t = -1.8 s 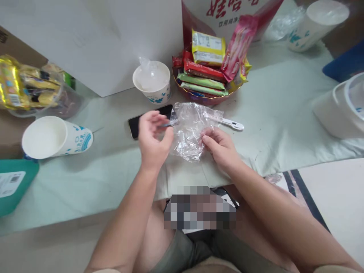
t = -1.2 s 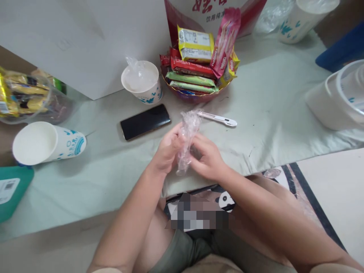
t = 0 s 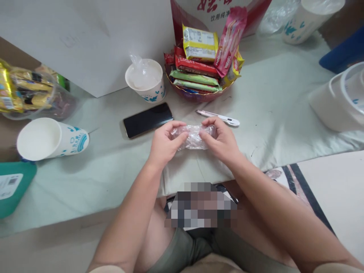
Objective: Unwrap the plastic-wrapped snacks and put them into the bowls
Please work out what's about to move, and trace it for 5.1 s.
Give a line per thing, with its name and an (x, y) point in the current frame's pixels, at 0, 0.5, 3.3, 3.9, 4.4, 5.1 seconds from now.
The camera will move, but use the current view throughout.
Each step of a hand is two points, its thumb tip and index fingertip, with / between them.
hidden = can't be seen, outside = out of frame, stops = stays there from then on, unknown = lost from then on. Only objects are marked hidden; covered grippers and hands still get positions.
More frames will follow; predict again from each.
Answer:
clear plastic wrap: (193, 137) (200, 136) (145, 79) stops
clear plastic wrap: hidden hidden (33, 140) (180, 138) (173, 134) (174, 134)
blue snack packets: hidden outside outside (177, 133) (170, 127) (171, 127)
white utility knife: (222, 118) (222, 118) (222, 118) (222, 118) (210, 123) (188, 133)
left hand: (190, 134)/(187, 127) (175, 137)/(174, 123) (86, 148)/(88, 162) (181, 138)/(172, 123) (165, 124)/(159, 115) (167, 127)/(163, 119)
right hand: (197, 135)/(199, 129) (197, 141)/(209, 141) (23, 153)/(43, 115) (212, 128)/(214, 118) (212, 131)/(206, 138) (190, 142)/(189, 147)

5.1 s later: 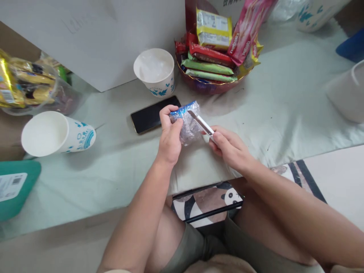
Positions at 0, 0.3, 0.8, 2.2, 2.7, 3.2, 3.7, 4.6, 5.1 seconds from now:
clear plastic wrap: (189, 126) (167, 110) (199, 132) (192, 128) (191, 130) (190, 126) (193, 133) (184, 149) (194, 145)
blue snack packets: (186, 118) (159, 106) (192, 126) (205, 127) (206, 128) (205, 130) (211, 135) (202, 137) (208, 137)
white utility knife: (204, 125) (202, 138) (225, 120) (237, 127) stops
left hand: (182, 118)/(176, 110) (154, 106)/(146, 103) (196, 135)/(190, 126) (151, 127)/(151, 120) (183, 143)/(181, 132) (177, 134)/(183, 123) (176, 121)/(179, 124) (179, 132)/(164, 133) (196, 133)/(200, 126)
right hand: (208, 134)/(204, 140) (206, 140)/(202, 147) (224, 127)/(219, 119) (246, 125)/(239, 124) (221, 140)/(215, 128) (219, 142)/(206, 143) (208, 156)/(198, 152) (205, 148)/(200, 129) (205, 150)/(203, 122)

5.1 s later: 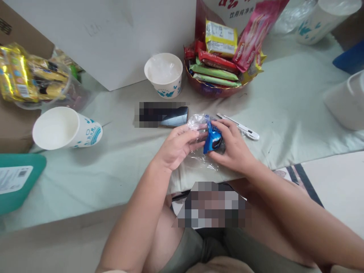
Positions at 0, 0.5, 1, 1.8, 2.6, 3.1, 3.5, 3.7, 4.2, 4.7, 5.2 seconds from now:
clear plastic wrap: (199, 144) (204, 142) (205, 147) (200, 144) (185, 165) (169, 129) (170, 134) (159, 134) (154, 134) (157, 133) (166, 138)
blue snack packets: (212, 137) (220, 131) (225, 131) (225, 135) (216, 141) (248, 123) (213, 86) (179, 50) (163, 68) (154, 73) (161, 69)
left hand: (203, 133)/(206, 126) (211, 136)/(213, 128) (202, 141)/(211, 137) (187, 133)/(181, 139) (168, 148)/(166, 155) (147, 119)/(142, 137) (148, 126)/(143, 136) (138, 129)/(136, 137) (135, 127)/(133, 137) (138, 127)/(135, 135) (143, 121)/(134, 136)
right hand: (209, 150)/(208, 123) (216, 140)/(218, 119) (209, 141)/(219, 113) (222, 131)/(215, 131) (207, 142)/(203, 137) (248, 118)/(232, 115) unknown

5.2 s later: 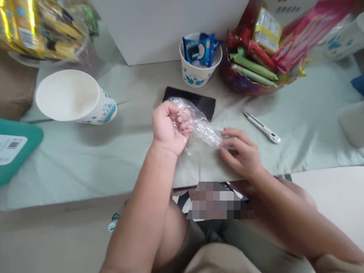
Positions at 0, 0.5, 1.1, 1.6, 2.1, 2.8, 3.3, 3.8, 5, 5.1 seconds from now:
clear plastic wrap: (199, 127) (208, 135) (202, 146) (210, 127) (206, 129) (208, 141) (208, 146) (210, 146) (212, 141) (215, 134)
right hand: (221, 149)/(221, 149) (243, 152)/(239, 154) (224, 156)/(221, 153) (260, 117)/(256, 125) (251, 122)/(238, 129) (280, 112)/(248, 115) (235, 137)/(236, 135) (240, 140)/(234, 130) (238, 130)/(238, 129) (245, 122)/(245, 126)

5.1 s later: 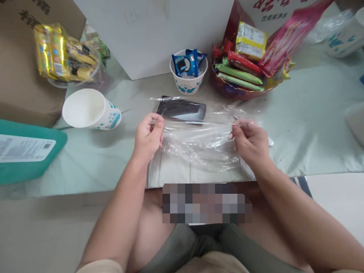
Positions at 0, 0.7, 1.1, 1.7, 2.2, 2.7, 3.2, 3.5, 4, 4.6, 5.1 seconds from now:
clear plastic wrap: (199, 136) (204, 138) (199, 139) (204, 193) (205, 140) (207, 132) (214, 133) (206, 137) (204, 135) (208, 134) (204, 140)
left hand: (166, 117)/(162, 123) (154, 114)/(154, 130) (168, 132)/(162, 121) (179, 159)/(191, 142) (181, 128)/(195, 125) (187, 121)/(182, 116) (194, 128)/(198, 136) (209, 145)/(201, 124) (201, 133)/(197, 128) (186, 122)/(188, 135) (189, 131)/(179, 113)
right hand: (228, 126)/(230, 129) (252, 128)/(261, 138) (234, 133)/(238, 131) (209, 162)/(204, 149) (211, 132)/(215, 134) (220, 130)/(217, 129) (223, 128)/(220, 127) (216, 133)/(212, 131) (220, 131)/(215, 129) (237, 123)/(230, 137) (221, 133)/(227, 116)

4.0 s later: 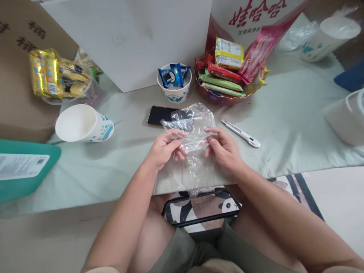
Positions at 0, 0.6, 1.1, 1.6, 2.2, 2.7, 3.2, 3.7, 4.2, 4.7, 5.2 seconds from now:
clear plastic wrap: (192, 142) (195, 141) (192, 146) (195, 143) (196, 146) (192, 141) (193, 158) (197, 155) (197, 148) (177, 144) (164, 85)
left hand: (187, 140)/(185, 135) (173, 131)/(176, 143) (177, 139)/(167, 123) (183, 136)/(181, 137) (174, 134)/(173, 135) (177, 141)/(170, 129) (197, 163)/(196, 162) (201, 147)/(200, 141) (198, 153)/(195, 133) (177, 144)/(176, 142) (168, 135)/(167, 138)
right hand: (206, 137)/(202, 135) (221, 129)/(217, 142) (209, 139)/(214, 122) (204, 142)/(205, 141) (218, 136)/(217, 136) (210, 142)/(212, 134) (207, 142)/(208, 129) (208, 147)/(202, 147) (198, 152)/(200, 135) (174, 153)/(182, 150) (169, 85)/(167, 87)

